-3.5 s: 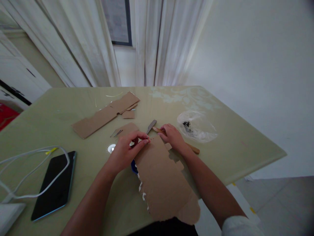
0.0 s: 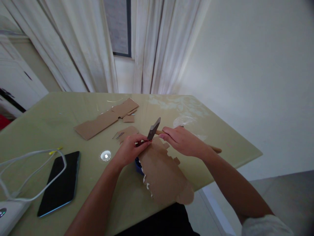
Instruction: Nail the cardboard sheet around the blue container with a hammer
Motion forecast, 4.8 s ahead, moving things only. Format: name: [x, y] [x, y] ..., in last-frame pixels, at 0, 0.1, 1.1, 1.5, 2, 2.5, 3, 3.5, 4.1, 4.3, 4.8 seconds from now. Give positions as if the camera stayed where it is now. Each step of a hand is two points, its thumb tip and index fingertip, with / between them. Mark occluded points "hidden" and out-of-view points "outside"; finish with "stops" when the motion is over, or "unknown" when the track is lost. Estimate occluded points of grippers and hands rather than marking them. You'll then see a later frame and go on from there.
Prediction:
hammer with wooden handle: [160, 132] [160, 132] [159, 134] [159, 134] [158, 134] [157, 136] [156, 136] [156, 137] [159, 136] [163, 120] [161, 126]
left hand: [150, 142]/[152, 143] [150, 142]/[152, 143] [152, 148]/[153, 142] [153, 148]/[153, 142] [152, 148]/[151, 140] [153, 148]/[151, 141] [153, 148]/[150, 140] [152, 148]/[150, 141] [152, 148]/[150, 137] [151, 145]/[146, 128] [149, 140]/[147, 131]
right hand: [160, 135]/[164, 139] [160, 135]/[164, 140] [159, 137]/[164, 140] [159, 137]/[164, 141] [158, 138]/[164, 141] [157, 140]/[163, 143] [157, 140]/[162, 143] [156, 141]/[161, 143] [159, 136]/[164, 142] [162, 121]/[164, 128] [160, 126]/[163, 129]

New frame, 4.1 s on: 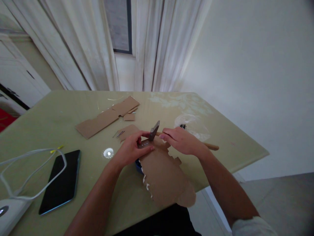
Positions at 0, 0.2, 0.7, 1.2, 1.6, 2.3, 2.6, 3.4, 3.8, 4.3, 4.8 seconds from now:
hammer with wooden handle: [160, 134] [164, 118] [162, 124] [170, 120] [199, 132] [200, 129] [201, 128] [177, 119] [165, 124] stops
left hand: [153, 147]/[151, 136] [152, 144]/[147, 127] [150, 139]/[148, 129] [146, 132]/[146, 129] [120, 131]/[118, 127] [119, 132]/[118, 133] [119, 132]/[119, 133] [115, 132]/[110, 130] [113, 133]/[112, 134] [112, 135]/[112, 133] [112, 134]/[113, 131]
right hand: [160, 134]/[166, 141] [163, 120]/[165, 127] [162, 124]/[165, 127] [170, 120]/[170, 126] [194, 132]/[186, 132] [212, 127]/[194, 131] [210, 128]/[193, 131] [173, 120]/[176, 127] [164, 126]/[166, 130] stops

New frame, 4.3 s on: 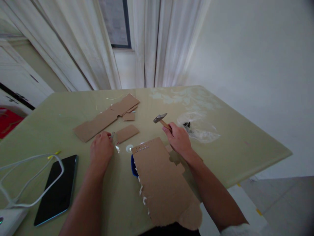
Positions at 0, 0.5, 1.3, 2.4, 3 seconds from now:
small silver nail: [112, 136] [114, 138] [144, 138] [152, 143] [151, 143]
left hand: [109, 138]/[110, 136] [109, 137]/[110, 134] [142, 136]/[135, 132] [148, 141]/[151, 141] [149, 141]/[152, 141]

